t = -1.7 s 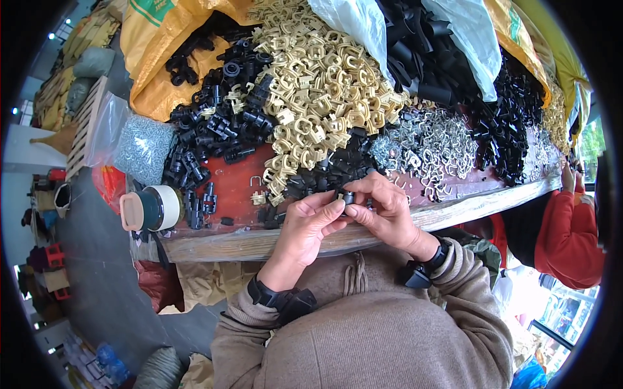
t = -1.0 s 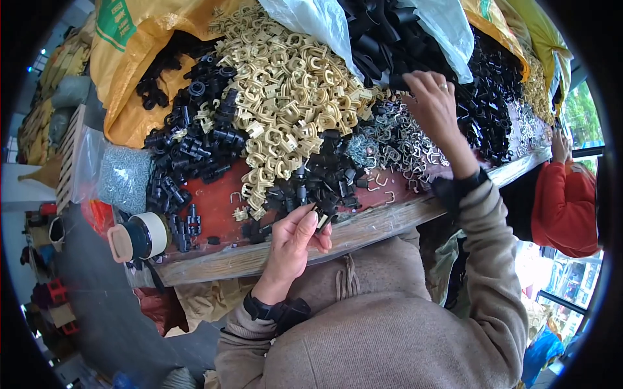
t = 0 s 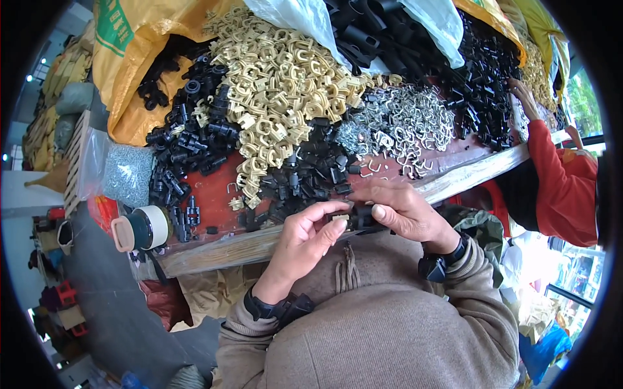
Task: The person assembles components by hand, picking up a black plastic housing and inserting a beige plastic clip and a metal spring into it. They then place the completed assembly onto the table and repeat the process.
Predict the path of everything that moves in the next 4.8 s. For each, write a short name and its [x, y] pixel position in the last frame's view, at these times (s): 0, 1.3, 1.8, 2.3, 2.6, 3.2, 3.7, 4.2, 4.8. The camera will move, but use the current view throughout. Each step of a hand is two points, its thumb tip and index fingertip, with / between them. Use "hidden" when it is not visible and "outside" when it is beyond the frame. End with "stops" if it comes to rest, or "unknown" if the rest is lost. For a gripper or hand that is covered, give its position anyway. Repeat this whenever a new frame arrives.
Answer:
black plastic tube sleeve: [365, 217] [437, 210] hidden hidden hidden hidden hidden hidden hidden
black plastic housing: [192, 211] [192, 211] [190, 213] [220, 205] [224, 205] [265, 217] [304, 216] [306, 213] [311, 210]
left hand: [343, 223]/[347, 210] [321, 239]/[320, 204] [195, 222]/[175, 216] [220, 214]/[211, 202] [224, 209]/[220, 197] [287, 223]/[276, 208] [330, 209]/[321, 204] [334, 204]/[325, 206] [339, 203]/[336, 205]
right hand: [376, 211]/[357, 192] [459, 224]/[434, 193] [472, 215]/[475, 208] [345, 193]/[344, 187] [339, 188]/[343, 183] [338, 188]/[341, 182] [329, 210]/[329, 209] [342, 204]/[334, 209] [350, 202]/[349, 206]

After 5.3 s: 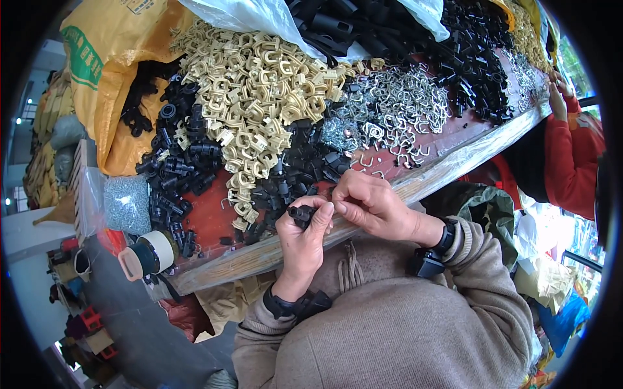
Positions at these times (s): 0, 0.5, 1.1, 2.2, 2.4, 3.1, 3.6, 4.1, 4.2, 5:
black plastic housing: [302, 215] [304, 213] [306, 210] [301, 210] [301, 211] [307, 217] [310, 217] [310, 219] [310, 217] [335, 200]
left hand: [329, 204]/[328, 206] [330, 203]/[330, 205] [333, 203]/[333, 205] [328, 201]/[329, 202] [328, 202]/[328, 202] [331, 206]/[335, 208] [336, 207]/[334, 208] [337, 208]/[334, 209] [336, 207]/[334, 208] [324, 202]/[335, 181]
right hand: [338, 207]/[342, 202] [340, 207]/[343, 206] [343, 206]/[347, 209] [364, 160]/[366, 153] [361, 167]/[361, 160] [347, 214]/[345, 205] [346, 210]/[347, 205] [353, 194]/[353, 194] [358, 181]/[360, 179] [355, 211]/[355, 204]

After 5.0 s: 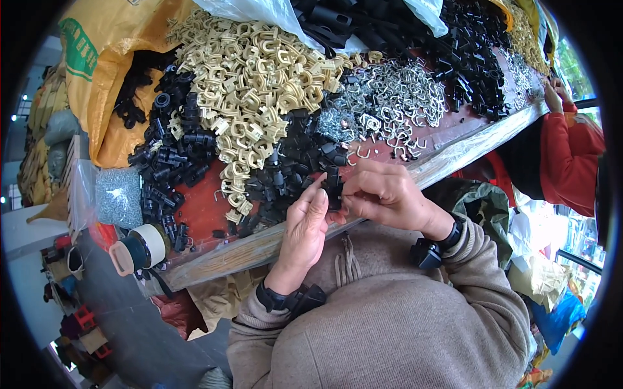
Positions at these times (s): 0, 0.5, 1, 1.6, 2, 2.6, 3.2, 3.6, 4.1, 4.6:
black plastic housing: [333, 188] [343, 183] [341, 180] [396, 185] [423, 143] [423, 147] [432, 134] [416, 111] [416, 113] [417, 107]
left hand: [320, 191]/[331, 171] [342, 196]/[342, 175] [340, 193]/[348, 177] [389, 188]/[397, 181] [418, 140]/[421, 140] [421, 143]/[422, 147] [426, 132]/[432, 131] [407, 110]/[415, 112] [407, 112]/[415, 114] [409, 111]/[415, 106]
right hand: [352, 201]/[352, 193] [353, 205]/[359, 199] [347, 205]/[354, 202] [431, 190]/[432, 183] [450, 130]/[457, 114] [467, 140]/[472, 134] [498, 137]/[499, 132] [436, 126]/[437, 112] [434, 126]/[435, 118] [429, 107]/[428, 116]

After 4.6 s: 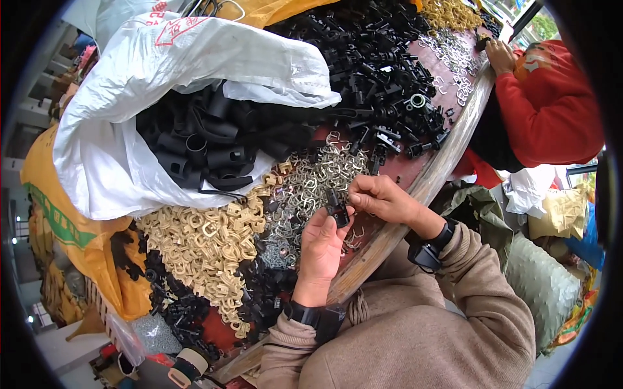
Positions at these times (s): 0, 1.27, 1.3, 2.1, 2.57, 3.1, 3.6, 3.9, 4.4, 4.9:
left hand: [329, 220]/[336, 204] [319, 219]/[334, 204] [320, 219]/[334, 204] [332, 216]/[341, 204] [337, 217]/[346, 206] [342, 217]/[349, 204] [345, 220]/[355, 205] [344, 219]/[352, 205] stops
right hand: [351, 197]/[355, 201] [352, 208]/[353, 209] [352, 208]/[354, 209] [358, 197]/[361, 197] [354, 213]/[359, 208] [358, 219]/[357, 204] [357, 215]/[358, 201] [356, 217]/[358, 205] [351, 214]/[351, 199] [354, 210]/[353, 194]

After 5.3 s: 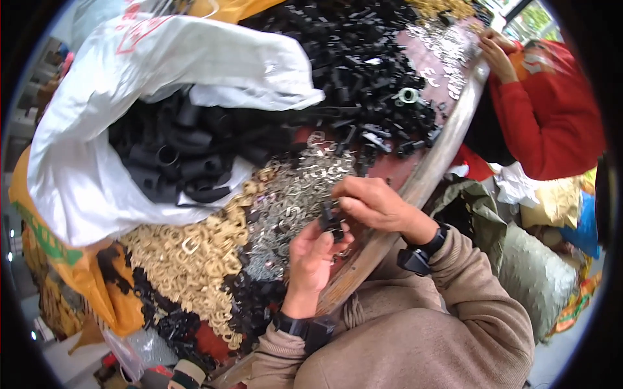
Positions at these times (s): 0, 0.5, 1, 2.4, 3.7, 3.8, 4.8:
black plastic housing: [331, 222] [324, 224] [267, 275] [247, 266] [267, 276] [261, 274] [255, 276]
beige plastic clip: hidden hidden hidden hidden [275, 267] [272, 270] [273, 279]
left hand: [328, 235]/[336, 216] [317, 239]/[326, 218] [267, 289]/[273, 261] [244, 280]/[252, 255] [264, 291]/[268, 265] [257, 289]/[261, 264] [254, 292]/[262, 267]
right hand: [341, 203]/[338, 195] [337, 208]/[338, 198] [324, 213]/[327, 205] [263, 267]/[256, 259] [281, 272]/[275, 268] [284, 271]/[276, 265] [283, 281]/[283, 267]

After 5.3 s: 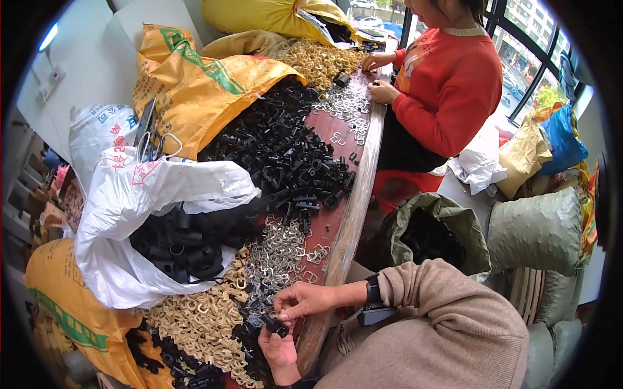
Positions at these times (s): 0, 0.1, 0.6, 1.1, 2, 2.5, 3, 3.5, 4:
black plastic housing: [274, 325] [280, 323] [290, 311] [292, 306] [295, 304] [286, 305] [291, 306] [312, 300] [324, 316]
beige plastic clip: [279, 315] [283, 312] [296, 301] [308, 288] [319, 295] [309, 288] [308, 295] [320, 290] [322, 311]
left hand: [275, 336]/[275, 317] [282, 334]/[281, 317] [294, 323]/[290, 305] [293, 315]/[291, 299] [294, 310]/[293, 295] [285, 312]/[284, 298] [290, 314]/[288, 299] [298, 305]/[311, 295] [312, 310]/[328, 303]
right hand: [281, 318]/[282, 318] [286, 313]/[286, 315] [298, 299]/[296, 300] [308, 282]/[311, 285] [318, 300]/[311, 295] [310, 294]/[308, 284] [310, 303]/[305, 291] [323, 298]/[316, 283] [336, 321]/[314, 305]

